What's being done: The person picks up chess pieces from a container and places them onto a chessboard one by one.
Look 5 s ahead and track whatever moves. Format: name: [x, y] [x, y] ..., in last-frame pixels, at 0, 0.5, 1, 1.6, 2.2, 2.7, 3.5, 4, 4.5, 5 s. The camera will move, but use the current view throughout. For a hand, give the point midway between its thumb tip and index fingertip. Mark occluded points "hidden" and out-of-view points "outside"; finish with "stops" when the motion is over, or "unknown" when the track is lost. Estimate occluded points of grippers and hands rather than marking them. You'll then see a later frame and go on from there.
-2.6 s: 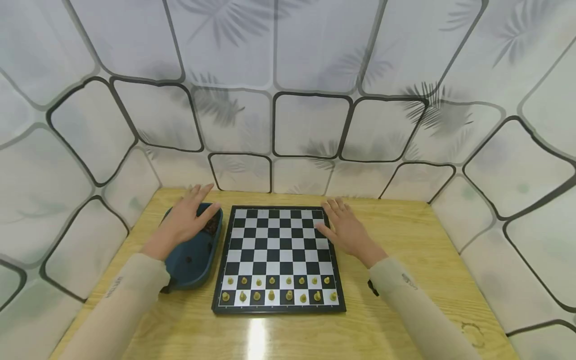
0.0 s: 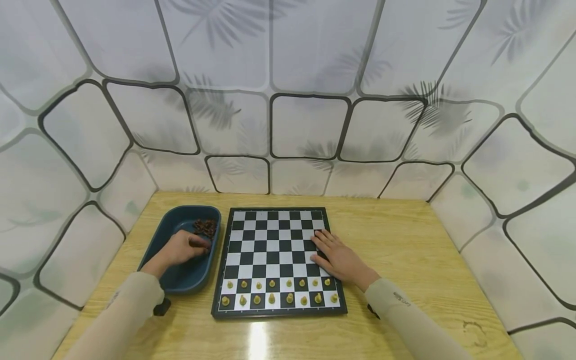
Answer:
dark brown chess pawn: [208, 249] [204, 239] [213, 220] [256, 208] [297, 212] [312, 216] [316, 220] stops
left hand: [208, 250] [206, 241] [214, 220] [257, 207] [298, 210] [313, 215] [318, 219] [319, 222] [319, 223] [308, 208]

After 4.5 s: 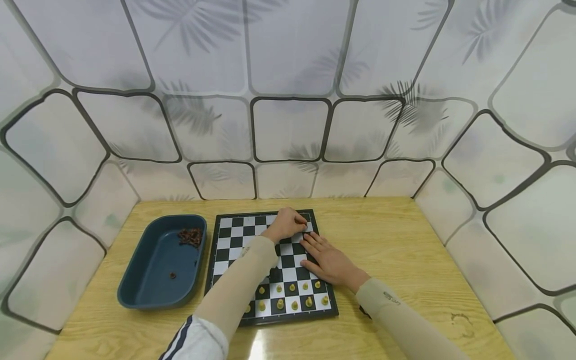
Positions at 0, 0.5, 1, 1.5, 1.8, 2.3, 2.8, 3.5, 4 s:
left hand: [307, 225] [295, 210] [254, 197] [210, 202] [195, 211] [190, 225] [191, 228] [192, 230] [194, 232]

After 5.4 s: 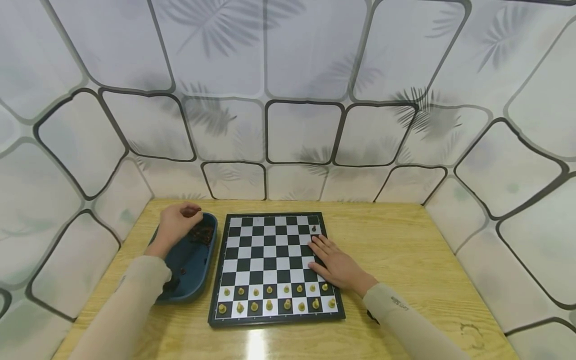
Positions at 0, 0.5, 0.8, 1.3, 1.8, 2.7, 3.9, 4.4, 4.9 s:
dark brown chess rook: [199, 211] [222, 201] [244, 199] [275, 204] [292, 207] [310, 214] [313, 218] stops
left hand: [201, 211] [225, 201] [246, 199] [277, 204] [294, 208] [311, 213] [314, 217] [313, 218] [297, 205]

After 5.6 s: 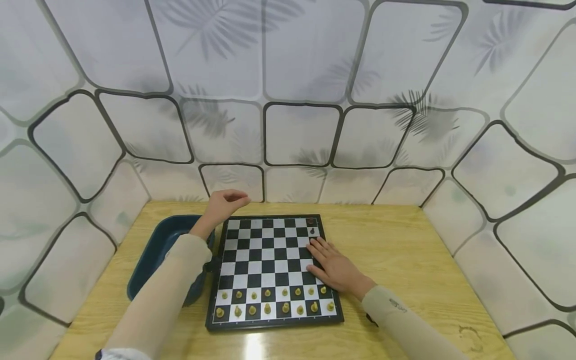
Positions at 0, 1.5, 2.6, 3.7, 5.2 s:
left hand: [249, 197] [206, 229] [208, 234] [206, 232] [202, 225]

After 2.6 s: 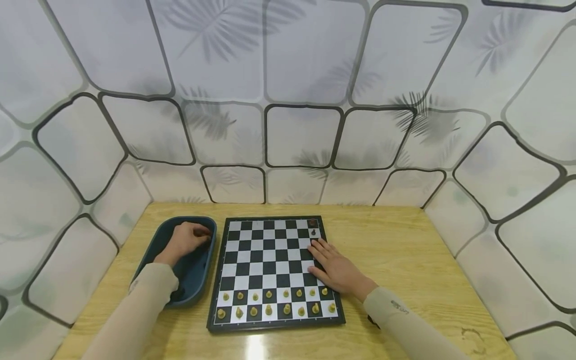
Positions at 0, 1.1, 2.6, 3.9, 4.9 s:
dark brown chess knight: hidden [207, 236] [204, 226] [234, 210] [270, 209]
left hand: [210, 235] [207, 233] [204, 226] [235, 213] [272, 211]

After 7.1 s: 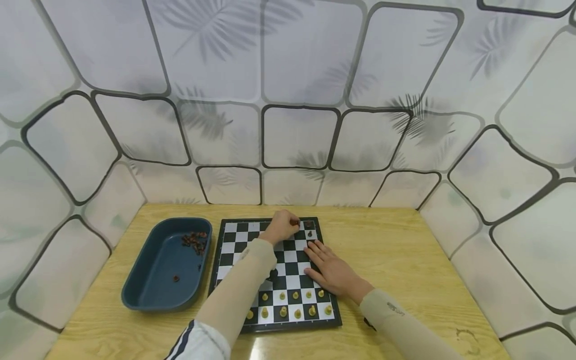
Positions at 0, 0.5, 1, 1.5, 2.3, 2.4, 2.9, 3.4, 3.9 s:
left hand: [300, 226] [299, 227] [300, 226] [293, 218] [251, 207] [242, 207] [205, 214] [195, 228] [193, 236]

